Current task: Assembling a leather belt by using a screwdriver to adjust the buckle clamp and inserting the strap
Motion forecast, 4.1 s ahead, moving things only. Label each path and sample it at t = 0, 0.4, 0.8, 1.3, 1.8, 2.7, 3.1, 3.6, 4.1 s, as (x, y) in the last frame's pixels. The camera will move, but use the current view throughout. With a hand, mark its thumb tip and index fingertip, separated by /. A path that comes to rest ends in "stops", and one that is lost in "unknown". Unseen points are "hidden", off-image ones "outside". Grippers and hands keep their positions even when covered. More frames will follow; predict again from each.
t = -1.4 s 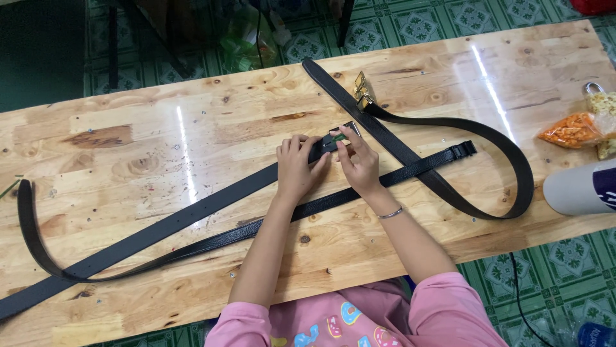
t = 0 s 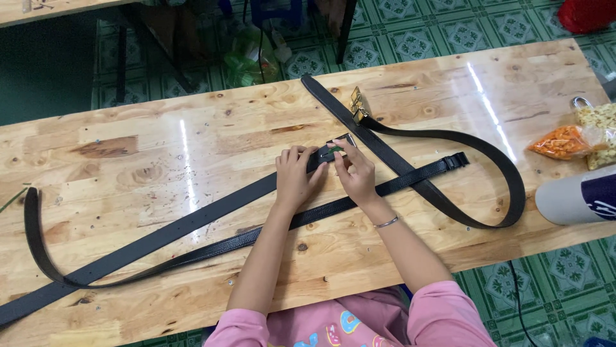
small green screwdriver: (335, 149) (334, 151) (334, 150) (333, 147) (338, 148) (330, 153) (332, 146) (338, 137) (335, 139)
right hand: (336, 152)/(335, 141) (336, 153)/(333, 141) (339, 153)/(335, 139) (333, 151)/(333, 137) (335, 152)/(341, 140) (330, 156)/(327, 140) (335, 149)/(333, 129) stops

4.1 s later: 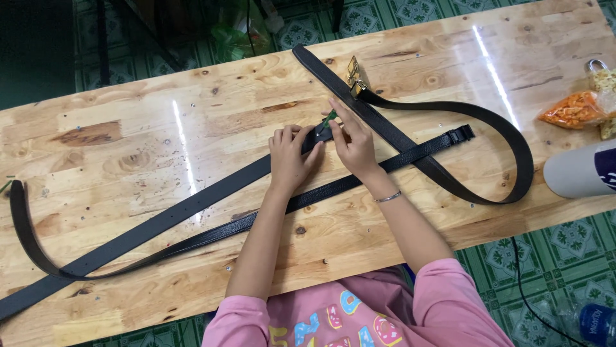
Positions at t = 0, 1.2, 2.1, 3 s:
small green screwdriver: (330, 117) (330, 126) (323, 131) (331, 125)
right hand: (332, 122)/(329, 101) (327, 131)/(331, 114) (327, 134)/(323, 116) (330, 130)/(331, 113)

